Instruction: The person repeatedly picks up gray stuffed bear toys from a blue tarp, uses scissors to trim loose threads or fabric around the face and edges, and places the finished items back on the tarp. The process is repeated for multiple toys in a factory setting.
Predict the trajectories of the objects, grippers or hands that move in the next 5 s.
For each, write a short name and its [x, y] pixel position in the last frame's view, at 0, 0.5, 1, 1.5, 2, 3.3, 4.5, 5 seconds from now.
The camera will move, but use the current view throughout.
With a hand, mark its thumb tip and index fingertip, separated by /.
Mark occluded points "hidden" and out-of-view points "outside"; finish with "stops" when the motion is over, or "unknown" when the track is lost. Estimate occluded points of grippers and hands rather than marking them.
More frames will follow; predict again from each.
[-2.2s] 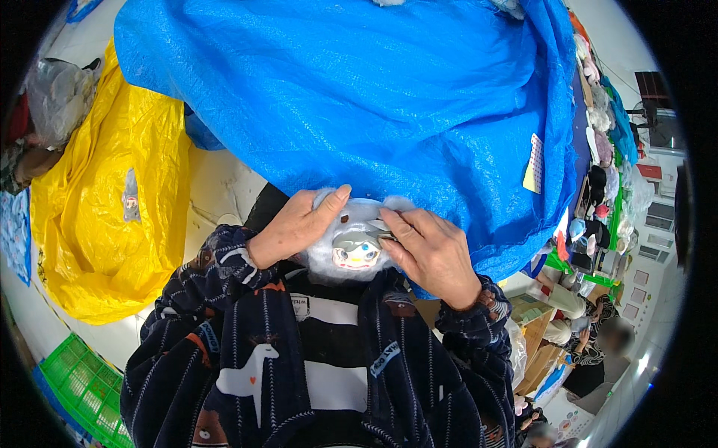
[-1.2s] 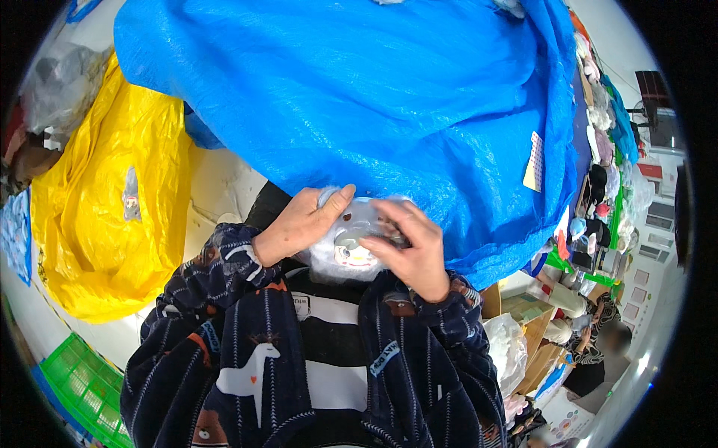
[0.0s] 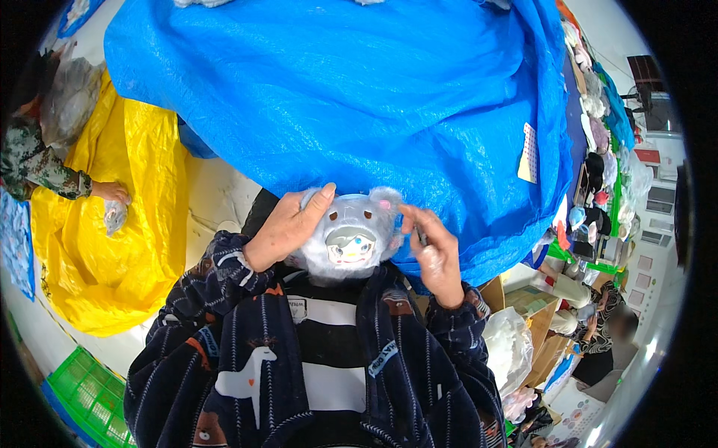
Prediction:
gray plush bear toy: [349, 236] [350, 237] [347, 239] [359, 225] [369, 213] [394, 181] [333, 169] [334, 161]
small thread scissors: [422, 235] [403, 227] [441, 200] [437, 192] [441, 193] [445, 214] [378, 178] [400, 174]
left hand: [330, 189]/[333, 215] [339, 192]/[339, 215] [336, 191]/[337, 212] [331, 232]/[331, 195] [320, 215]/[328, 203] [325, 214]/[322, 192] [273, 168]/[286, 165] [278, 174]/[286, 164]
right hand: [412, 238]/[404, 217] [379, 236]/[387, 205] [413, 201]/[412, 203] [417, 193]/[405, 188] [435, 189]/[415, 179] [404, 209]/[406, 209] [352, 180]/[357, 177] [373, 177]/[371, 177]

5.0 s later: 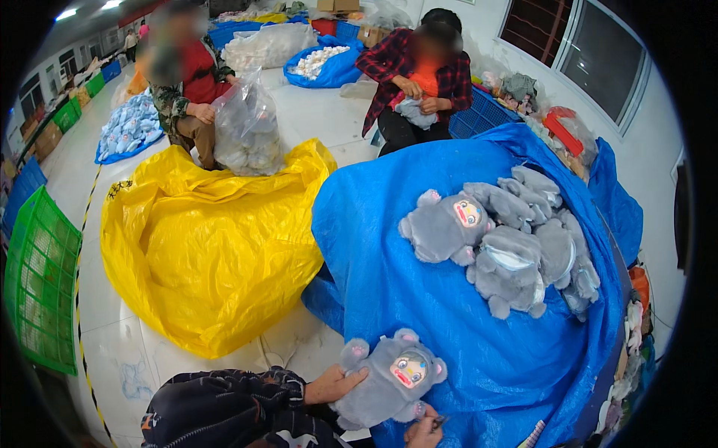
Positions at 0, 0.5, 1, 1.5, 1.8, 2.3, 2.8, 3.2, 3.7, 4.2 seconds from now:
gray plush bear toy: [389, 381] [341, 368] [365, 387] [312, 346] [183, 189] [188, 216] stops
gray plush bear toy: [507, 270] [507, 270] [507, 270] [507, 270] [507, 270] [483, 316] [380, 415] [379, 427] [388, 440] [380, 438]
small thread scissors: [438, 423] [460, 443] [434, 432] [454, 436] [548, 324] [513, 369] outside hidden hidden hidden
left hand: [368, 378]/[374, 374] [354, 385]/[360, 378] [356, 401]/[364, 390] [292, 346]/[301, 332] [264, 296]/[290, 289] [383, 366]/[384, 333] [362, 426]/[371, 408] [367, 437]/[376, 416] [366, 443]/[371, 430] [372, 438]/[390, 423]
right hand: [420, 416]/[418, 415] [444, 432]/[441, 422] [426, 425]/[424, 427] [448, 422]/[446, 429] [536, 315]/[526, 320] [490, 363]/[492, 356] [417, 436]/[428, 428] [378, 439]/[380, 429] [414, 435]/[418, 437] [405, 432]/[405, 442]

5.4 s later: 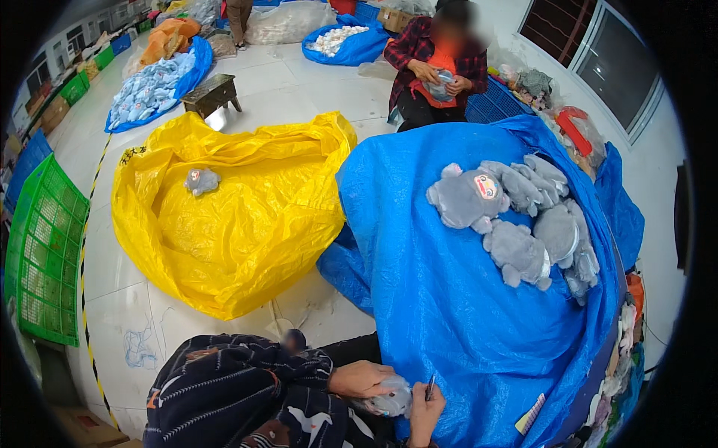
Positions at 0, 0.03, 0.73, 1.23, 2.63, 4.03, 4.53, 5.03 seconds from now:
gray plush bear toy: [387, 396] [388, 396] [380, 388] [380, 393] [381, 402] [409, 394] [412, 375] [429, 371]
small thread scissors: [430, 389] [431, 388] [430, 402] [423, 406] [426, 407] [433, 418] [455, 404] [445, 408]
left hand: [389, 392]/[397, 382] [390, 390]/[397, 380] [374, 368]/[383, 358] [383, 370]/[390, 370] [384, 375]/[385, 379] [387, 401]/[403, 385] [397, 383]/[406, 368] [407, 368]/[393, 370]
right hand: [416, 383]/[414, 392] [418, 384]/[415, 393] [416, 396]/[416, 392] [406, 402]/[414, 396] [413, 401]/[418, 394] [426, 411]/[441, 397] [440, 384]/[449, 385] [423, 398]/[432, 389]

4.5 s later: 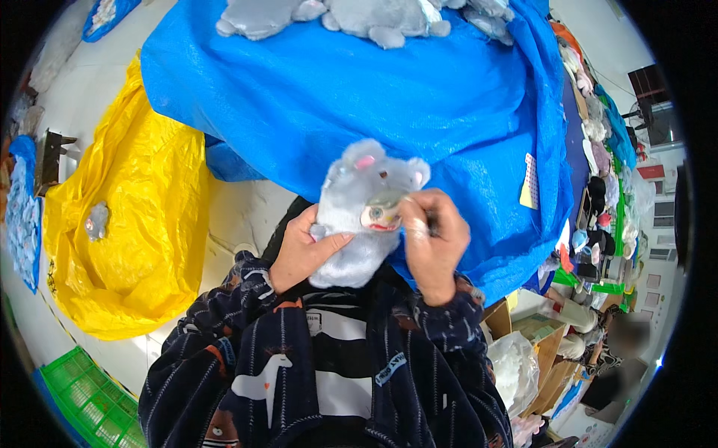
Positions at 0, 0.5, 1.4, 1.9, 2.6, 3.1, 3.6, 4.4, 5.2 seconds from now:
gray plush bear toy: [361, 215] [378, 197] [377, 185] [374, 181] [382, 184] [379, 186] [368, 212] [347, 241] [343, 250]
small thread scissors: [430, 224] [428, 227] hidden hidden [370, 200] [359, 199] [361, 207] [369, 219] [398, 208]
left hand: [349, 238]/[347, 212] [346, 214]/[337, 224] [337, 213]/[344, 212] [338, 207]/[347, 199] [349, 208]/[356, 203] [348, 210]/[357, 205] [352, 223]/[358, 221] [350, 237]/[347, 234] [349, 239]/[344, 234]
right hand: [392, 211]/[404, 206] [395, 232]/[399, 213] [399, 222]/[408, 202] [441, 226]/[444, 205] [370, 216]/[376, 185] [363, 215]/[369, 183] [369, 223]/[364, 190] [379, 232]/[373, 202] [375, 232]/[375, 190]

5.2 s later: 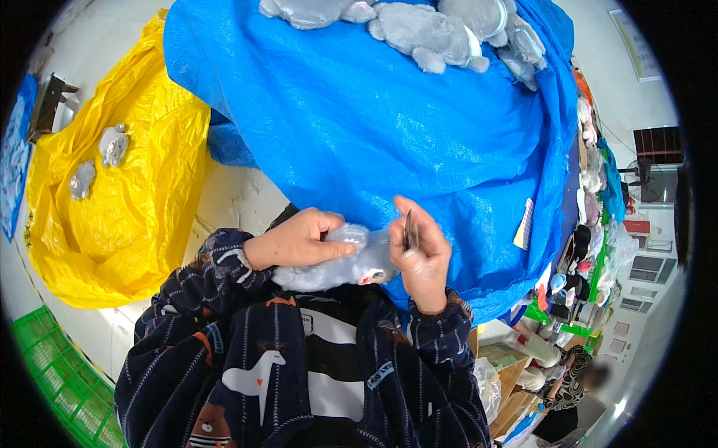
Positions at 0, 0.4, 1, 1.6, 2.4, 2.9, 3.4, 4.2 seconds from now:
gray plush bear toy: [342, 262] [341, 257] [359, 239] [365, 240] [363, 233] [364, 233] [354, 223] [355, 239]
small thread scissors: [409, 233] [417, 237] [350, 232] [397, 276] [383, 253] [379, 247] [366, 294] [394, 276]
left hand: [350, 252]/[345, 246] [344, 232]/[352, 234] [338, 231]/[351, 227] [332, 226]/[346, 219] [323, 244]/[335, 232] [319, 247]/[333, 237] [312, 230]/[311, 218] [310, 240]/[307, 232]
right hand: [384, 252]/[389, 211] [415, 220]/[415, 220] [351, 235]/[357, 213] [374, 274]/[378, 259] [375, 269]/[390, 241] [363, 251]/[372, 233] [350, 296]/[356, 290] [359, 278]/[361, 259]

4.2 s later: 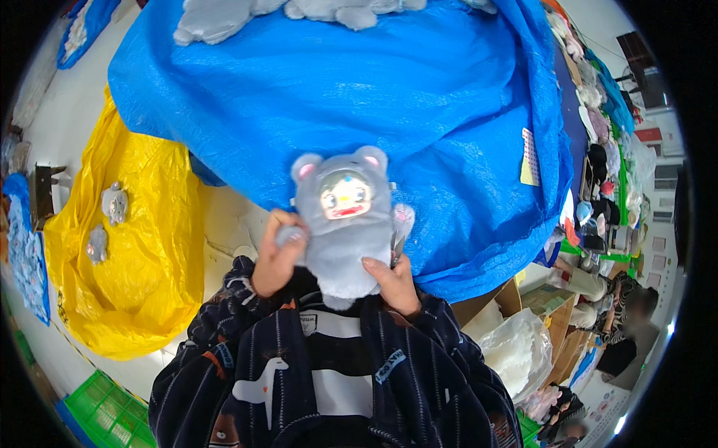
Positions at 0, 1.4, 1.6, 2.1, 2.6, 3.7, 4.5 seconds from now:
gray plush bear toy: [346, 224] [323, 188] [329, 189] [329, 184] [336, 183] [343, 196] [331, 193]
small thread scissors: [398, 251] [414, 238] [377, 239] [375, 258] [401, 227] [408, 217] [379, 181]
left hand: [299, 238]/[293, 230] [299, 203]/[308, 196] [313, 210]/[325, 202] [305, 196]/[326, 191] [322, 209]/[330, 203] [312, 207]/[317, 191] [300, 208]/[298, 192]
right hand: [361, 262]/[361, 242] [391, 247]/[390, 247] [361, 245]/[366, 240] [361, 258]/[362, 256] [381, 238]/[374, 236] [374, 216]/[376, 207] [369, 170]/[378, 170]

